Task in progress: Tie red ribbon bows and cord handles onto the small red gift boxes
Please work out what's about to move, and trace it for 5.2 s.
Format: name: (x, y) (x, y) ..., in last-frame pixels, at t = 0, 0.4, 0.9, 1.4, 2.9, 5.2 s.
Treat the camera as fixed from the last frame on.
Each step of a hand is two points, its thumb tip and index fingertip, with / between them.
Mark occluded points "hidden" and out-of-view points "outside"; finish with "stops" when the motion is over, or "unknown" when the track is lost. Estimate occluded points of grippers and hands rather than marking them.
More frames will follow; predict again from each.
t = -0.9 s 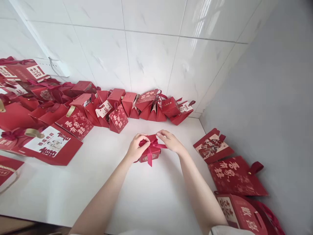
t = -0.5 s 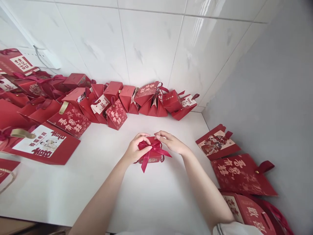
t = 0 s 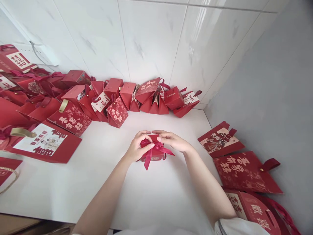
small red gift box with ribbon bow and cord handles: (153, 149) (156, 157) (156, 157) (158, 151) (154, 148) (151, 138)
left hand: (153, 144)/(152, 143) (155, 151)/(155, 151) (153, 151)/(155, 153) (152, 143)/(152, 143) (146, 137)/(145, 142) (149, 146)/(146, 131)
right hand: (158, 138)/(159, 146) (154, 140)/(154, 147) (154, 139)/(157, 147) (160, 133)/(165, 141) (161, 136)/(163, 141) unknown

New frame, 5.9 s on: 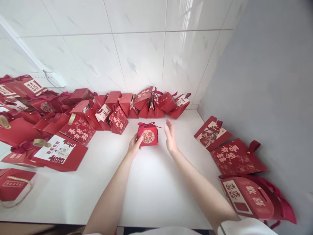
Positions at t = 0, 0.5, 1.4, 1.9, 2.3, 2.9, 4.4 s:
small red gift box with ribbon bow and cord handles: (148, 135) (151, 134) (158, 130) (149, 134) (149, 132) (150, 134) (147, 130)
left hand: (143, 135)/(142, 131) (142, 134)/(145, 131) (151, 139)/(148, 128) (141, 134)/(141, 128) (142, 133)/(144, 127) (141, 134)/(145, 129) (141, 132)/(142, 126)
right hand: (164, 126)/(168, 118) (158, 133)/(158, 126) (165, 129)/(164, 125) (157, 134)/(161, 125) (155, 135)/(155, 125) (156, 135)/(158, 124) (157, 132)/(156, 127)

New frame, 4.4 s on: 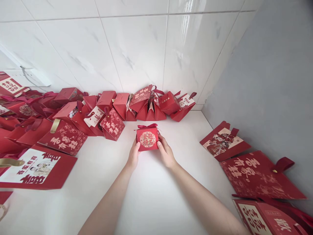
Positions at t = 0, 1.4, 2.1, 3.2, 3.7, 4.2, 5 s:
small red gift box with ribbon bow and cord handles: (147, 138) (142, 135) (165, 132) (155, 136) (152, 135) (153, 138) (155, 143)
left hand: (139, 141)/(141, 133) (132, 138)/(140, 136) (137, 140)/(146, 137) (147, 146)/(143, 136) (138, 142)/(139, 133) unknown
right hand: (159, 142)/(157, 134) (164, 140)/(164, 134) (176, 134)/(164, 132) (159, 145)/(164, 130) (152, 150)/(165, 129) (166, 141)/(165, 136) (167, 137)/(166, 137)

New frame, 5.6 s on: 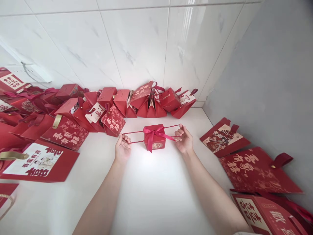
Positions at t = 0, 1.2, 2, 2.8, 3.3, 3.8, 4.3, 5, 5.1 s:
left hand: (122, 134)/(122, 137) (148, 143)/(147, 133) (151, 148)/(139, 129) (151, 149)/(140, 131) (151, 150)/(144, 133) (143, 140)/(144, 132) stops
right hand: (183, 127)/(181, 125) (164, 137)/(161, 125) (167, 132)/(164, 135) (170, 131)/(165, 134) (159, 145)/(155, 132) (161, 139)/(157, 128) stops

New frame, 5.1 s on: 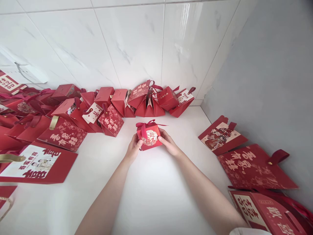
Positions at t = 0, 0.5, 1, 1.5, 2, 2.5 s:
small red gift box with ribbon bow and cord handles: (149, 136) (152, 131) (145, 131) (150, 135) (151, 133) (141, 131)
left hand: (142, 139)/(143, 132) (144, 142)/(138, 130) (146, 143)/(133, 127) (144, 142)/(142, 130) unknown
right hand: (159, 137)/(155, 128) (159, 137)/(162, 125) (153, 147)/(157, 127) (161, 136)/(158, 126) (161, 135)/(157, 126) (156, 140)/(155, 127)

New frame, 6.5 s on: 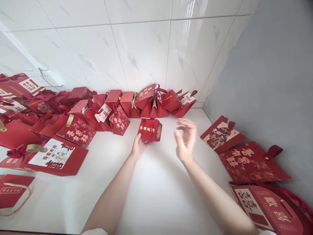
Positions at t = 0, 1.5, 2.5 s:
small red gift box with ribbon bow and cord handles: (150, 130) (149, 137) (133, 152)
left hand: (141, 133)/(146, 130) (130, 134)/(136, 129) (124, 155)/(123, 135)

